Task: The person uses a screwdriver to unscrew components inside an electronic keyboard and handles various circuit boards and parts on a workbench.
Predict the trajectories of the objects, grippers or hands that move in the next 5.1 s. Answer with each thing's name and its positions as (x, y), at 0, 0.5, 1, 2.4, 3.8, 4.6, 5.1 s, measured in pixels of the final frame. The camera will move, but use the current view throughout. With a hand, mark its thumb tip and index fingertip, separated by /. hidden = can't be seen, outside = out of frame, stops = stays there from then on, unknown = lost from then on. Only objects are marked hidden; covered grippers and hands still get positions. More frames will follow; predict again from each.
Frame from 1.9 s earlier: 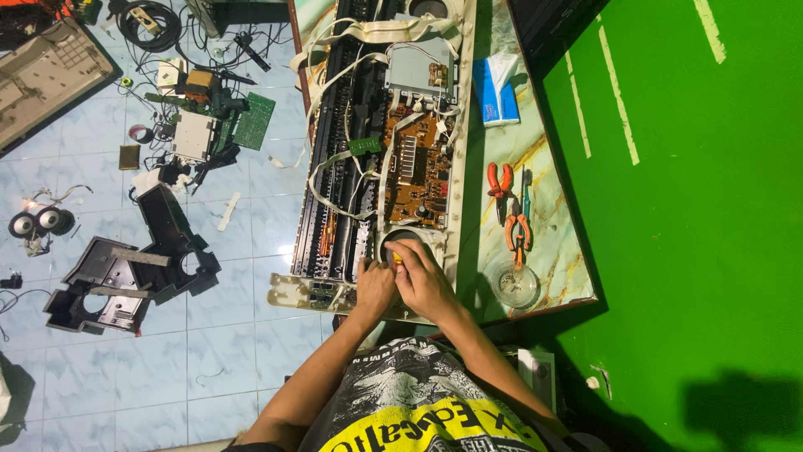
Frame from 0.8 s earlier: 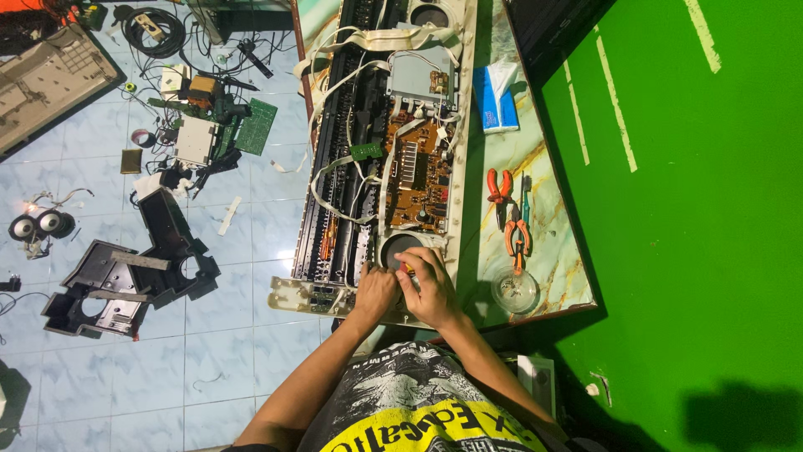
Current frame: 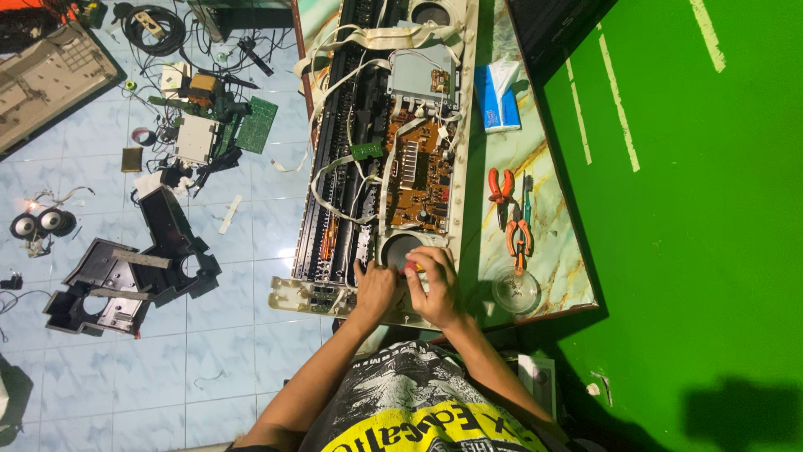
red and yellow screwdriver: (413, 266) (425, 270) (424, 256) (520, 294) (444, 278) (433, 287) (432, 289)
left hand: (395, 277)/(393, 273) (376, 268)/(375, 263) (400, 263)/(399, 260) (487, 298)/(492, 283) (414, 280)/(414, 271) (386, 297)/(388, 291) (390, 306)/(389, 295)
right hand: (410, 270)/(413, 256) (436, 268)/(455, 264) (433, 276)/(437, 258) (504, 309)/(512, 307) (457, 295)/(455, 282) (429, 291)/(440, 270) (430, 288)/(435, 275)

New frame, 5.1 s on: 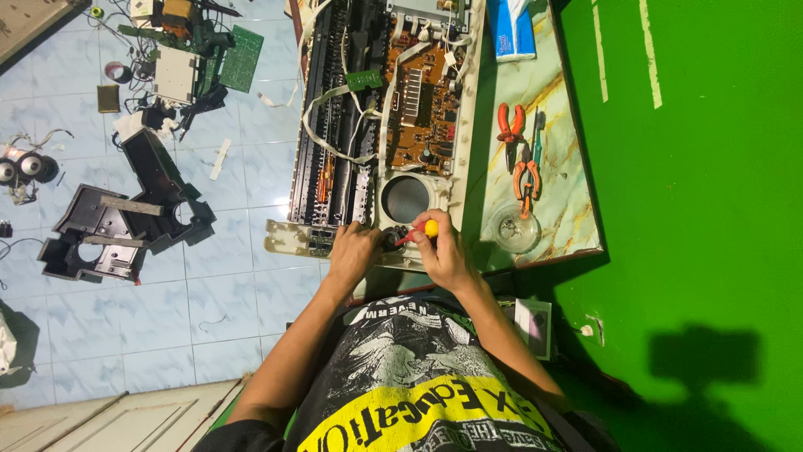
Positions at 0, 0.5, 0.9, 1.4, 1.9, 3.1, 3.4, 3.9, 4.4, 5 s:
red and yellow screwdriver: (419, 234) (420, 232) (414, 238) (416, 240) (413, 240) (423, 244) (424, 244) (425, 242) (431, 246) (432, 247)
left hand: (379, 250)/(378, 239) (386, 257)/(381, 241) (380, 253)/(386, 250) (381, 255)/(385, 247) (382, 250)/(388, 247) (392, 252)/(396, 230) (392, 245)/(385, 224) (394, 237)/(380, 219) (395, 251)/(398, 225) (407, 250)/(386, 242)
right hand: (416, 232)/(423, 218) (417, 230)/(424, 217) (407, 239)/(413, 226) (412, 240)/(417, 228) (408, 237)/(414, 228) (421, 237)/(427, 230) (420, 237)/(426, 230) (423, 235)/(428, 228) (430, 238)/(435, 233) (430, 242)/(435, 233)

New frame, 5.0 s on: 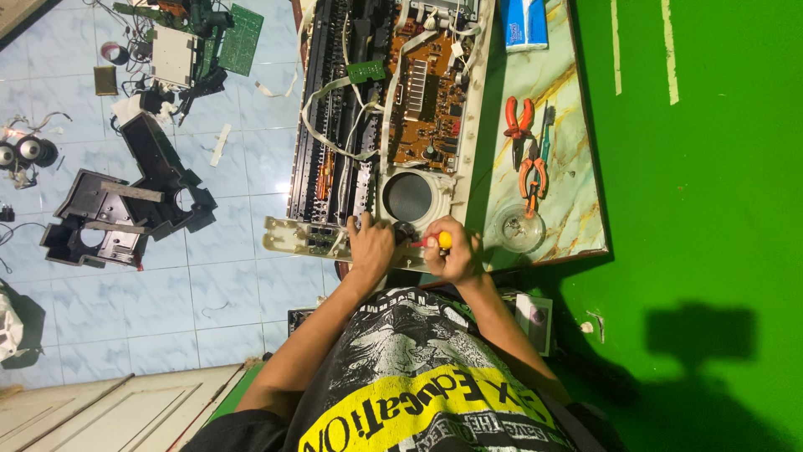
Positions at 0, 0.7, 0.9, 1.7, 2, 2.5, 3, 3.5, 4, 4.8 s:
red and yellow screwdriver: (433, 241) (433, 237) (430, 234) (433, 235) (432, 229) (434, 228) (435, 221) (429, 218) stops
left hand: (407, 244)/(386, 235) (394, 250)/(394, 226) (397, 251)/(390, 224) (395, 253)/(398, 230) (394, 255)/(395, 230) (399, 254)/(390, 225) (398, 240)/(384, 218) (399, 243)/(386, 219) (399, 248)/(384, 220) (396, 253)/(385, 228)
right hand: (431, 236)/(436, 227) (434, 232)/(442, 224) (431, 229)/(440, 222) (439, 228)/(448, 222) (431, 221)/(440, 213) (435, 222)/(445, 216) (440, 218)/(450, 211) (430, 211)/(440, 206) (429, 217)/(438, 210) (425, 217)/(434, 209)

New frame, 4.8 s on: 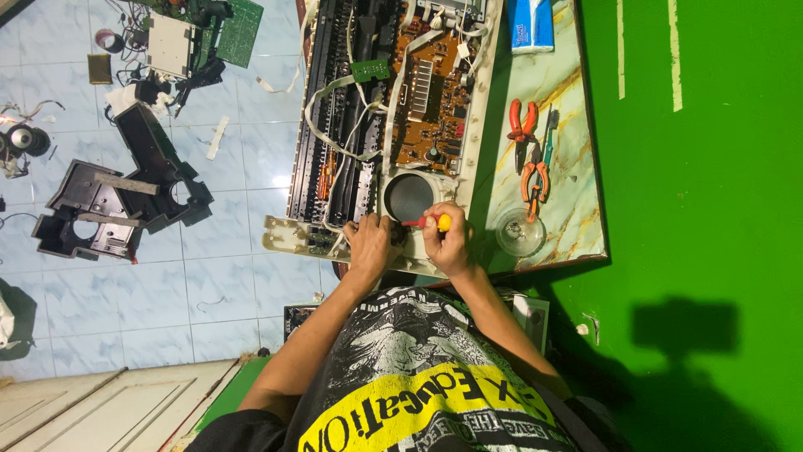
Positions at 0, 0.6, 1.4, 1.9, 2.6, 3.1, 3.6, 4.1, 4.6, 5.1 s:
red and yellow screwdriver: (430, 222) (427, 227) (417, 210) (418, 214) (409, 221) (406, 217) (410, 212) (405, 216) (405, 218) (416, 213)
left hand: (396, 252)/(386, 226) (398, 251)/(389, 223) (400, 221)/(404, 206) (395, 235)/(388, 224) (392, 234)/(388, 225) (392, 233)/(384, 222) (390, 231)/(392, 224) (396, 245)/(391, 225) (395, 245)/(389, 221) (400, 244)/(388, 217)
right hand: (428, 216)/(437, 209) (421, 221)/(430, 213) (408, 213)/(414, 201) (406, 216)/(413, 204) (401, 227)/(404, 213) (396, 219)/(407, 200) (405, 221)/(410, 202) (393, 218)/(404, 207) (403, 225)/(405, 210) (419, 219)/(422, 202)

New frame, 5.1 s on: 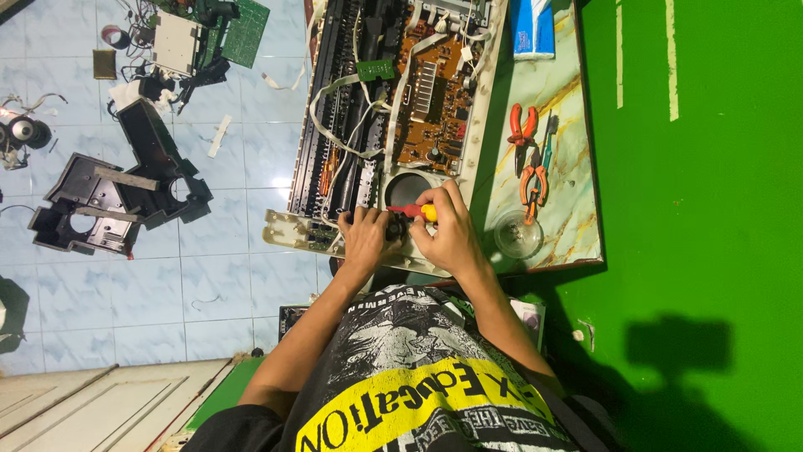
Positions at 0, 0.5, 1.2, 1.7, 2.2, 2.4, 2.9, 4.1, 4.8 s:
red and yellow screwdriver: (418, 211) (419, 213) (419, 213) (419, 214) (419, 214) (419, 213) (413, 212) (386, 220) (401, 216)
left hand: (400, 243)/(389, 216) (398, 242)/(389, 217) (396, 245)/(385, 218) (396, 245)/(386, 219) (397, 245)/(385, 219) (397, 245)/(385, 218) (396, 244)/(385, 219) (382, 235)/(382, 224) (385, 241)/(385, 222)
right hand: (420, 218)/(425, 201) (420, 217)/(423, 201) (421, 216)/(424, 201) (420, 217)/(423, 201) (419, 217)/(423, 201) (418, 216)/(423, 202) (409, 217)/(415, 204) (370, 223)/(388, 210) (395, 225)/(398, 207)

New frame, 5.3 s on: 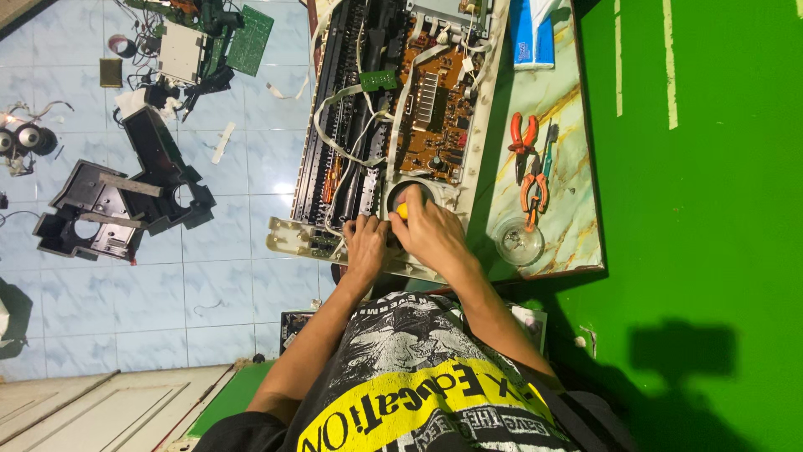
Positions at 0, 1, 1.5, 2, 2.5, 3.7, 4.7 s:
red and yellow screwdriver: (401, 211) (401, 213) (398, 219) (403, 231) (405, 227) (405, 220) (398, 227)
right hand: (392, 214)/(407, 200) (394, 224)/(397, 202) (389, 228)/(393, 195) (394, 235)/(396, 223) (401, 236)/(403, 217) (407, 228)/(400, 208) (388, 234)/(392, 212)

